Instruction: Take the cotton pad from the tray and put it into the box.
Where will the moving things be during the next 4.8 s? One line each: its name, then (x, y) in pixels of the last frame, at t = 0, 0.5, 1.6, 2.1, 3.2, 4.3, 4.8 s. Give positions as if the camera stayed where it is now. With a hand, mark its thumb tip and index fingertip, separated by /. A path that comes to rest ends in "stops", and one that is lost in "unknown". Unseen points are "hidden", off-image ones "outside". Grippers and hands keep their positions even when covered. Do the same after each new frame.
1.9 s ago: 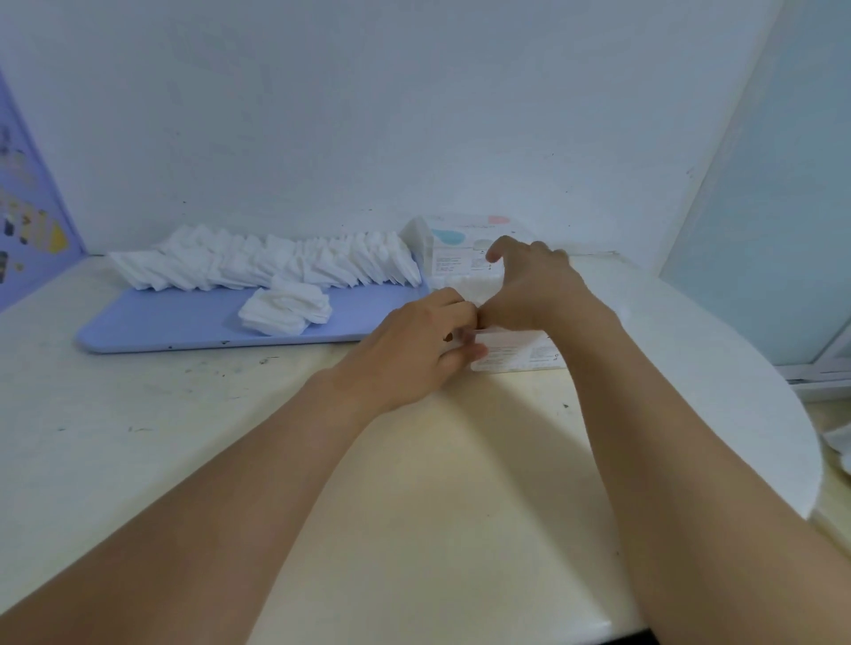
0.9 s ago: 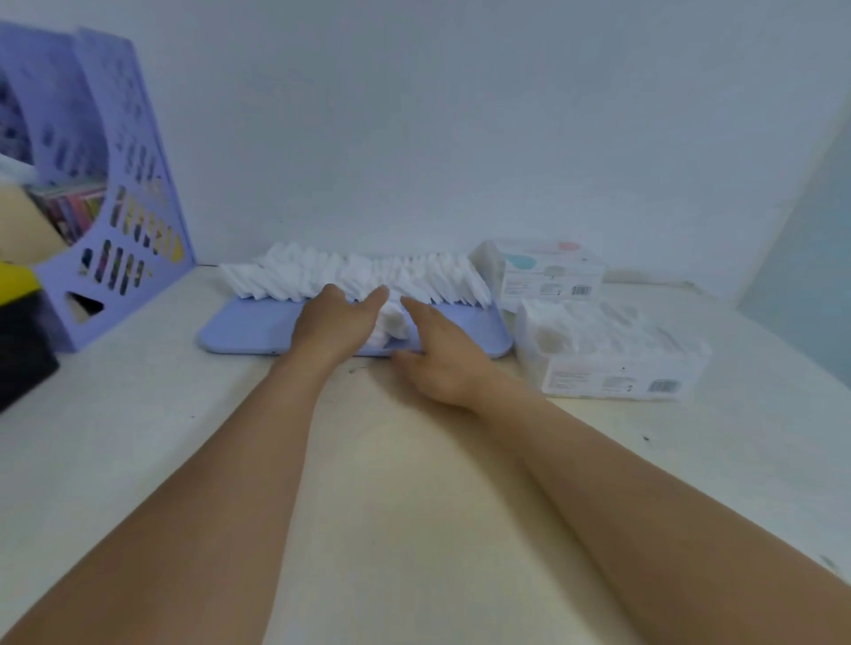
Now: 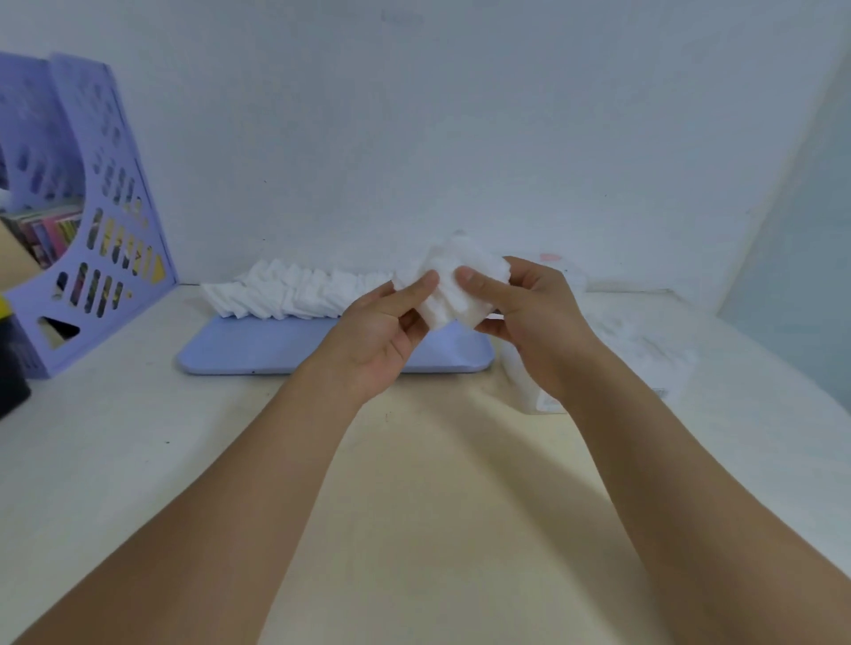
stack of white cotton pads: (453, 279) (478, 277) (478, 306) (480, 311) (490, 316) (488, 301) (496, 308)
left hand: (433, 277)/(442, 270) (402, 318)/(373, 302) (469, 311)/(486, 302) (468, 342)/(486, 312) (461, 330)/(490, 320) (460, 318)/(480, 310) (467, 319)/(492, 313)
right hand: (464, 272)/(461, 275) (476, 272)/(467, 275) (475, 301)/(477, 277) (485, 303)/(487, 289) (492, 300)/(481, 281) (513, 272)/(505, 263) (504, 284)/(495, 273)

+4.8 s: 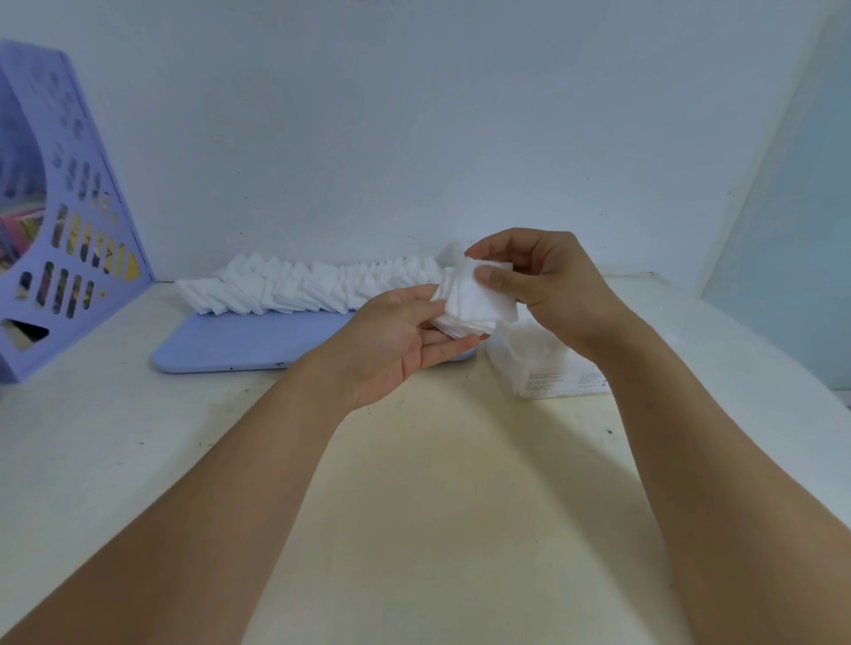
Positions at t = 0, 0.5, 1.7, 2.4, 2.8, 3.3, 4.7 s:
stack of white cotton pads: (473, 294) (466, 288) (464, 285) (457, 281) (463, 265) (459, 288) (533, 329)
left hand: (446, 306)/(472, 300) (442, 304)/(461, 290) (450, 302)/(471, 286) (435, 292)/(456, 284) (422, 290)/(442, 275) (452, 310)/(468, 291) (529, 374)/(522, 364)
right hand: (482, 270)/(473, 259) (489, 262)/(493, 253) (467, 278)/(477, 260) (467, 276)/(468, 265) (481, 259)/(472, 251) (463, 278)/(462, 234) (518, 325)/(557, 314)

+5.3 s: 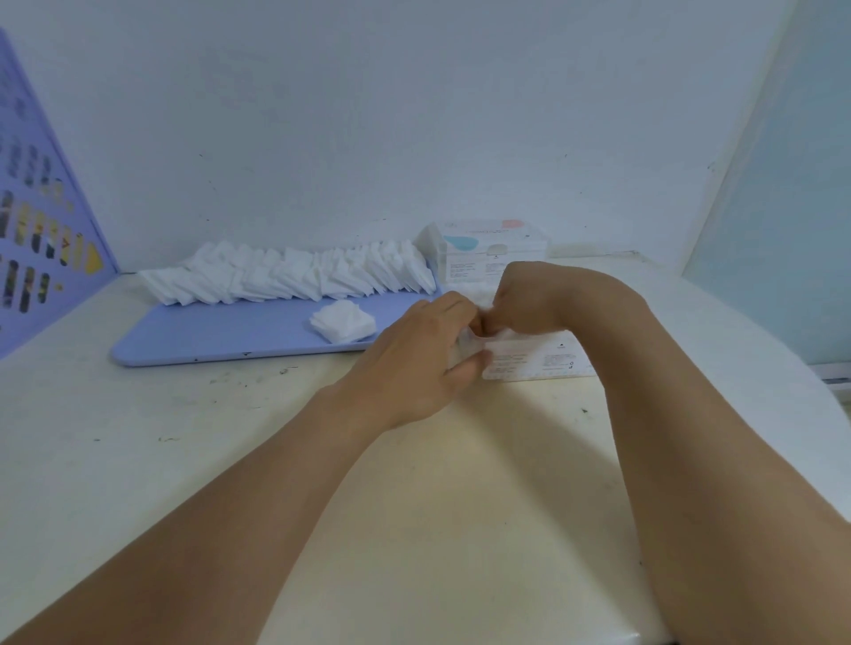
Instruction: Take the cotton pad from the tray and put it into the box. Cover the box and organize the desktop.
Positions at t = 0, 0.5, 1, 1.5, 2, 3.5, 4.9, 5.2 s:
small stack of white cotton pads: (343, 321) (343, 321) (343, 321) (343, 321) (351, 317) (485, 287) (510, 322) hidden
left hand: (489, 354)/(482, 338) (489, 351)/(473, 342) (487, 350)/(475, 338) (459, 312)/(454, 299) (357, 322)/(344, 295) (491, 352)/(460, 332) (487, 358)/(482, 323) (482, 356)/(472, 325)
right hand: (477, 329)/(516, 320) (485, 321)/(507, 308) (470, 325)/(480, 245) (476, 328)/(471, 260) (460, 256)/(458, 233) (465, 263)/(481, 307) (493, 332)/(509, 304) (485, 312)/(501, 321)

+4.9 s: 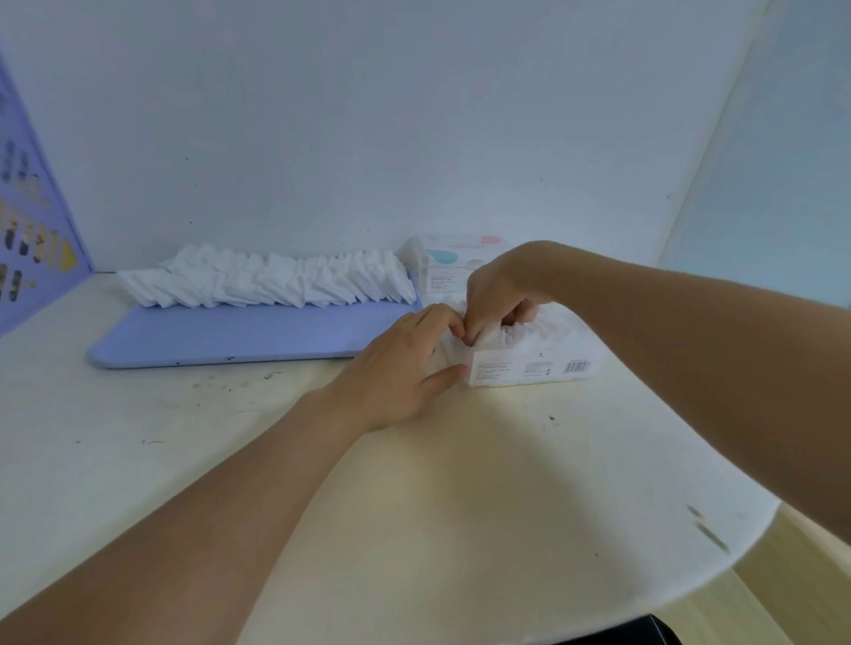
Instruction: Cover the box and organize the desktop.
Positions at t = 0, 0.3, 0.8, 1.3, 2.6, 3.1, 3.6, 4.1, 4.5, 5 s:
translucent cotton pad box: (524, 346) (525, 346) (523, 348) (520, 344) (516, 342) (533, 347) (545, 356) (559, 360) (552, 359) (545, 353)
left hand: (465, 368)/(461, 335) (460, 366)/(452, 337) (463, 367)/(456, 333) (488, 329)/(454, 278) (470, 253)/(439, 251) (421, 258)/(454, 263) (473, 284)/(482, 287) (487, 310)/(483, 295) (484, 305)/(475, 291) (486, 323)/(463, 288)
right hand: (471, 343)/(486, 318) (464, 324)/(479, 333) (464, 339)/(477, 344) (539, 290)/(558, 288) (574, 288)/(561, 309) (627, 280)/(580, 291) (666, 337)/(598, 369) (610, 369)/(610, 342) (601, 367)/(594, 347) (639, 350)/(635, 338)

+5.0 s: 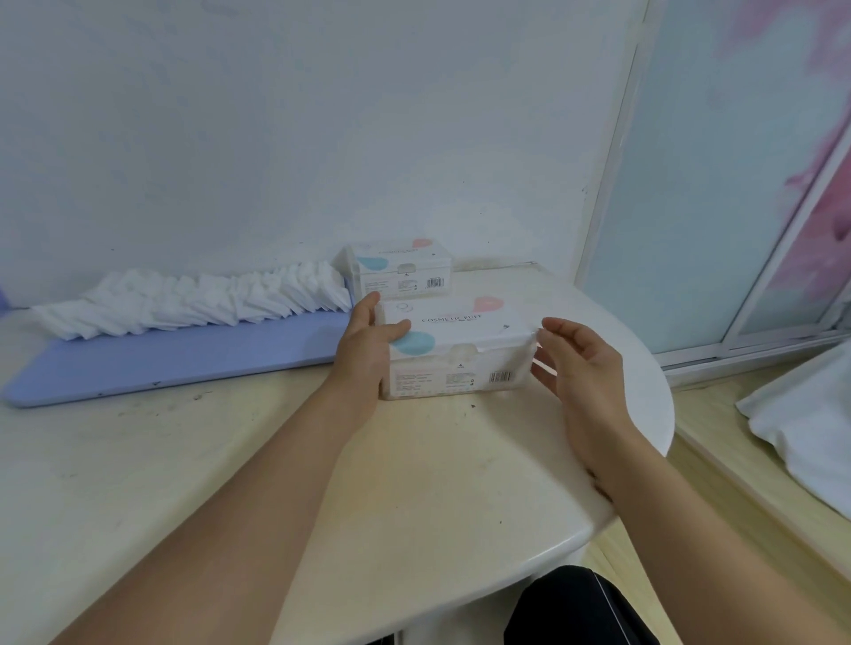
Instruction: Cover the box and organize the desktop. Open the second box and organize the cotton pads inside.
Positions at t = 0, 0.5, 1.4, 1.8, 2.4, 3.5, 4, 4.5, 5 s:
translucent cotton pad box: (457, 347) (458, 342) (487, 315) (532, 279) (467, 265) stops
translucent cotton pad box: (399, 270) (399, 270) (399, 270) (399, 270) (387, 270) (413, 346) (435, 366) (416, 363) (368, 358)
lavender plastic tray: (182, 352) (182, 352) (182, 352) (182, 352) (198, 338) (142, 397) stops
left hand: (408, 324)/(386, 292) (417, 303)/(405, 287) (435, 345)/(421, 297) (397, 310)/(398, 289) (355, 323)/(331, 339) (411, 384)/(365, 343) (409, 391)/(386, 350) (388, 379)/(347, 356) (234, 341)/(231, 323)
right hand: (543, 335)/(541, 324) (532, 326)/(513, 321) (447, 343)/(448, 304) (490, 296)/(499, 270) (380, 279)/(385, 248) (448, 356)/(431, 331) (463, 228)/(478, 212) (398, 312)/(428, 338) (302, 345)/(328, 305)

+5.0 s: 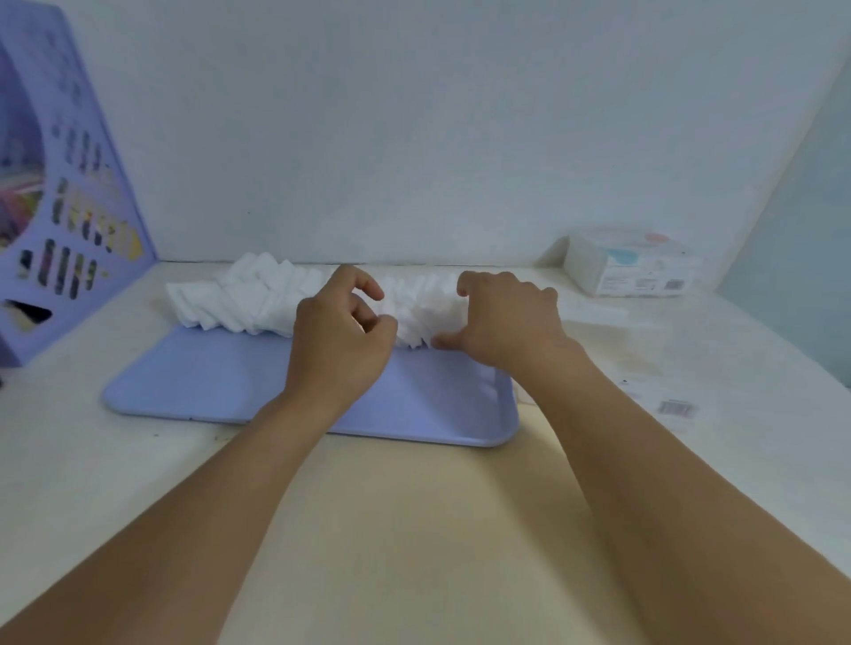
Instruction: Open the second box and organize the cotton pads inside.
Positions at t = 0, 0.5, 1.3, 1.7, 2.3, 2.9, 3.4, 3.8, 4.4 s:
thick stack of white cotton pads: (445, 311) (435, 318) (448, 288) (450, 301) (467, 284) (463, 293) (469, 291) (466, 297) (464, 282)
left hand: (377, 322)/(378, 302) (426, 350)/(428, 299) (436, 270)/(465, 298) (457, 306)/(455, 299) (446, 339)/(462, 315) (456, 331)/(466, 307) (436, 302)/(455, 307) (435, 316)/(457, 311) (433, 302)/(452, 298)
right hand: (436, 334)/(464, 293) (437, 320)/(445, 305) (466, 281)/(457, 290) (454, 265)/(446, 288) (478, 261)/(465, 272) (467, 279)/(455, 293) (474, 278)/(454, 285) (469, 284)/(454, 288) (475, 267)/(462, 271)

